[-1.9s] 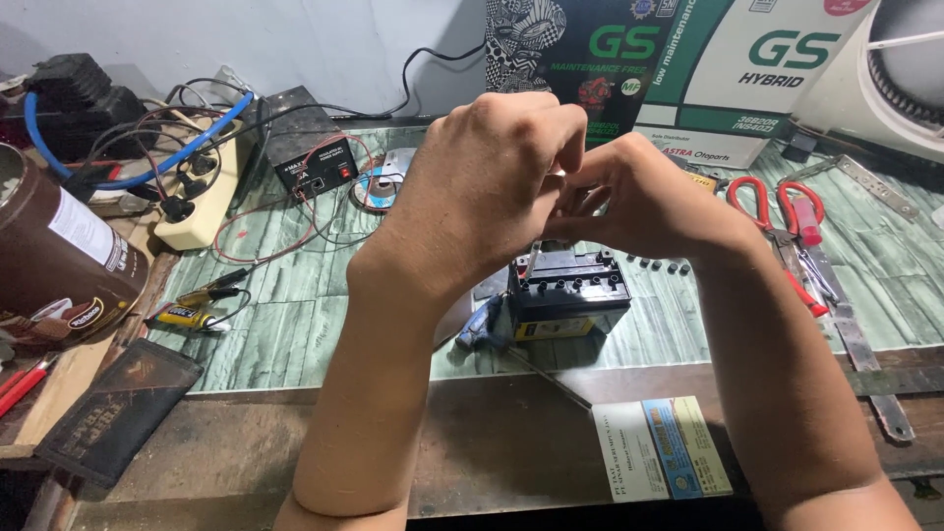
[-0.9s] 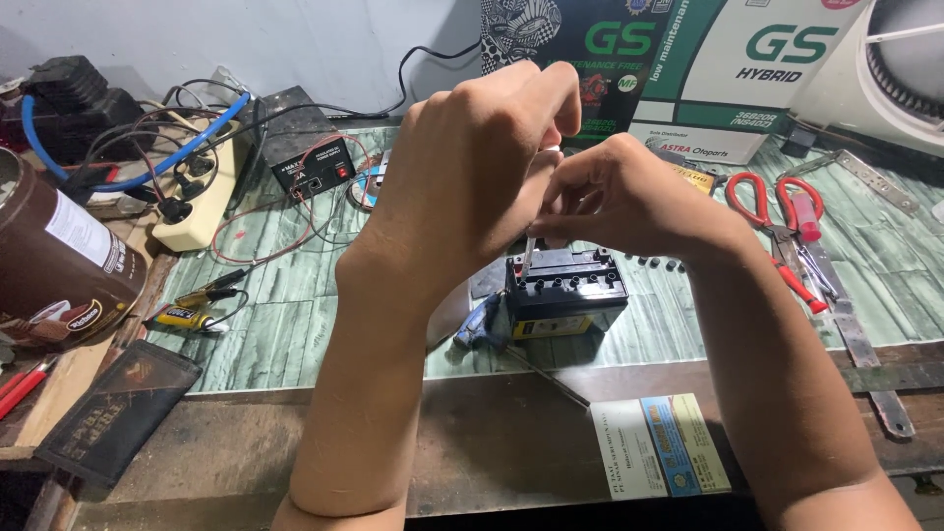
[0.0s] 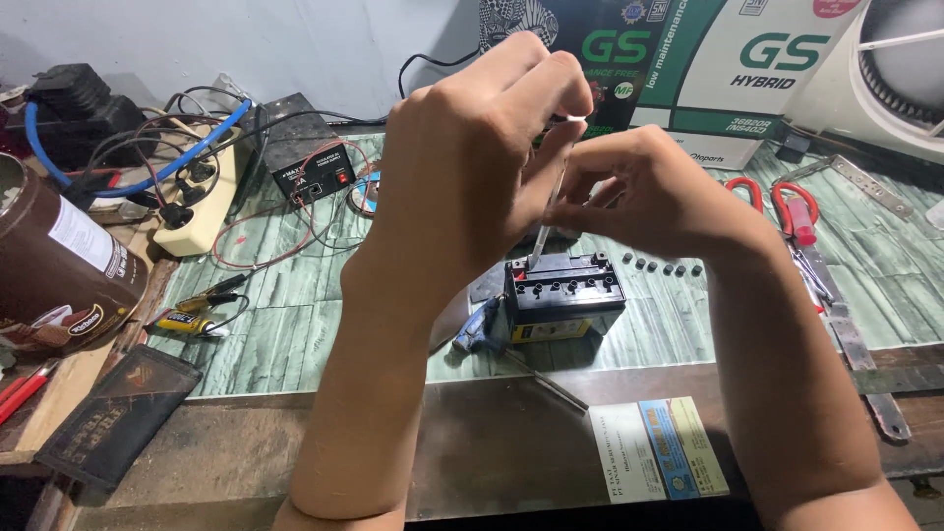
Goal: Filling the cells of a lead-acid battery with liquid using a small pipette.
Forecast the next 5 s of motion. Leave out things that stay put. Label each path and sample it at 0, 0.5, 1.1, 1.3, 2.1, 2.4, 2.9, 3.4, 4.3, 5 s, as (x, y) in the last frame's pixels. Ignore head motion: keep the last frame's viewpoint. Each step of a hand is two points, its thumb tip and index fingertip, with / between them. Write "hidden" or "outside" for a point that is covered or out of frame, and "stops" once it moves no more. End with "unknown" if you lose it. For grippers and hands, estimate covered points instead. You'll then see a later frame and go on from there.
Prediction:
small clear syringe pipette with white plunger: (553, 199) (586, 141) (500, 181) (485, 195) (468, 222) (496, 198) (619, 219) (598, 239) (574, 259) (570, 234)
left hand: (568, 123)/(566, 118) (535, 129)/(611, 46) (459, 48)/(435, 60) (469, 51)/(436, 74) (461, 50)/(457, 26) (461, 44)/(418, 48) (575, 225)/(600, 206) (568, 332)/(571, 280) (550, 290)/(552, 233) (559, 256)/(569, 259)
right hand: (549, 216)/(564, 217) (537, 153)/(555, 125) (481, 191)/(574, 84) (475, 207)/(524, 112) (477, 206)/(483, 180) (507, 177)/(514, 142) (659, 194)/(679, 153) (619, 218)/(639, 178) (581, 237)/(589, 207) (571, 209)/(573, 193)

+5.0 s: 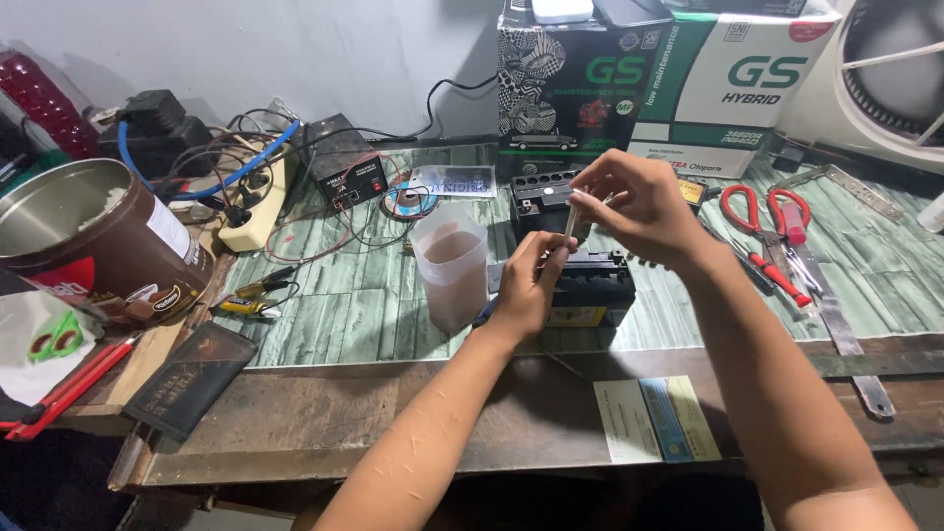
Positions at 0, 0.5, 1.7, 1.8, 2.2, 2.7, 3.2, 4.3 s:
small clear syringe pipette with white plunger: (572, 224) (563, 219) (564, 218) (565, 217) (565, 216) (568, 213) (567, 208) (571, 193)
right hand: (572, 202)/(573, 189) (563, 199)/(567, 195) (567, 185)/(572, 182) (567, 184)/(574, 183) (571, 181)/(576, 181) (575, 180)/(581, 169) (573, 174)/(579, 165) (574, 137)/(584, 133)

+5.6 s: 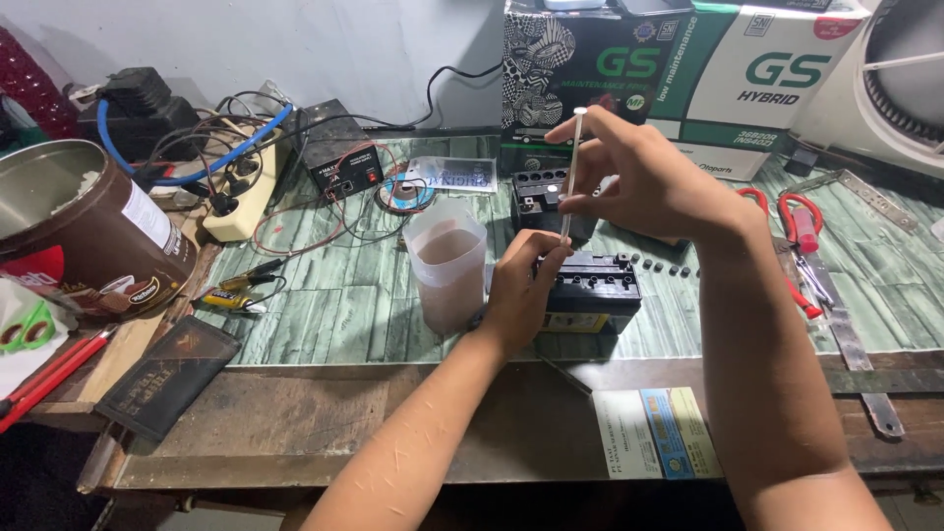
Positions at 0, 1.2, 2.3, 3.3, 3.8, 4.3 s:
small clear syringe pipette with white plunger: (571, 183) (504, 180) (713, 191) (606, 231) (609, 232) (614, 234)
left hand: (561, 246)/(571, 255) (585, 279)/(565, 245) (608, 313)/(575, 243) (592, 291)/(577, 252) (578, 252)/(589, 251) (590, 261)/(588, 249)
right hand: (560, 209)/(552, 147) (495, 184)/(544, 113) (791, 168)/(813, 146) (616, 199)/(625, 174) (612, 212)/(619, 177) (613, 214)/(615, 179)

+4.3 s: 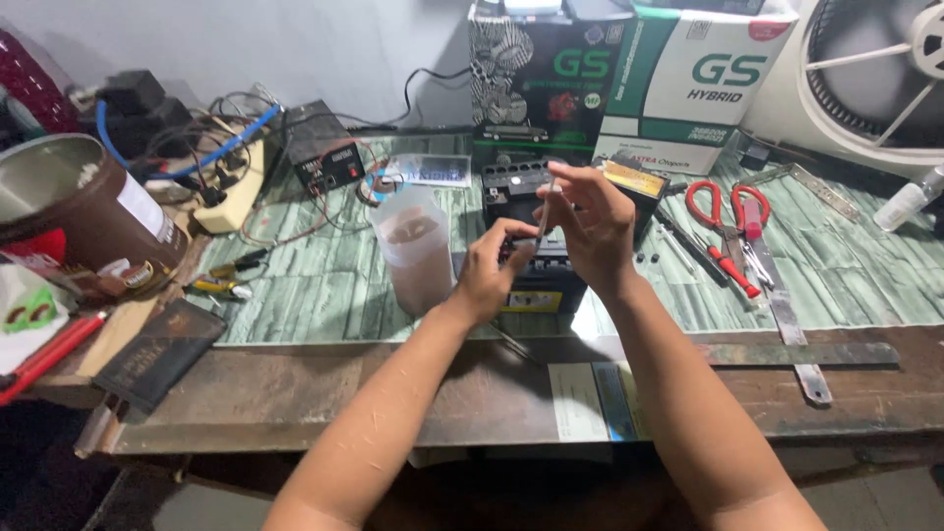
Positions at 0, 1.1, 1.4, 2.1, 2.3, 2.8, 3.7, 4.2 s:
small clear syringe pipette with white plunger: (546, 214) (535, 200) (531, 203) (535, 204) (534, 202) stops
left hand: (534, 241)/(535, 232) (529, 220)/(540, 232) (529, 223)/(546, 231) stops
right hand: (545, 196)/(545, 164) (536, 182)/(539, 175) (527, 182)/(532, 175) (529, 183)/(534, 177) (526, 183)/(525, 174) (525, 177)/(536, 171) (533, 159)/(546, 155) (536, 151)/(549, 149)

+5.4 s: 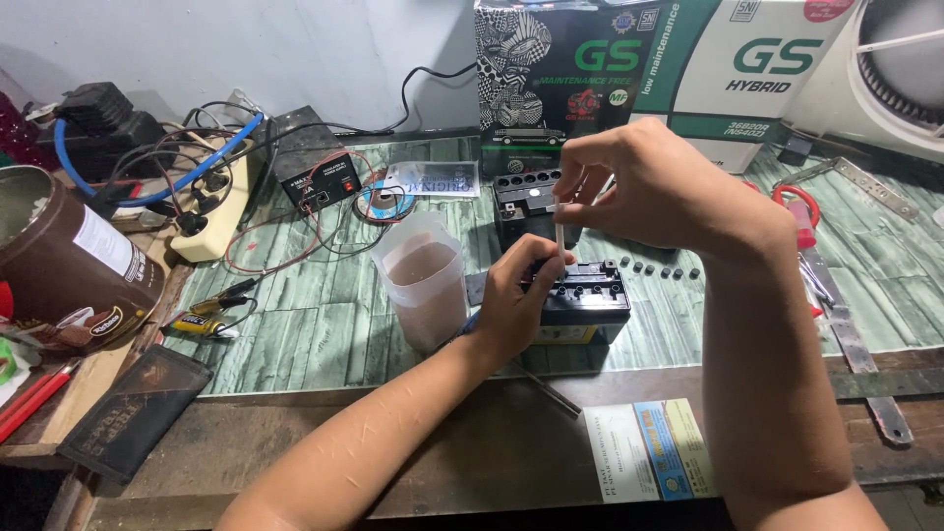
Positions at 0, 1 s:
left hand: (560, 257)/(565, 267) (520, 249)/(552, 257)
right hand: (576, 216)/(574, 209) (565, 195)/(578, 184)

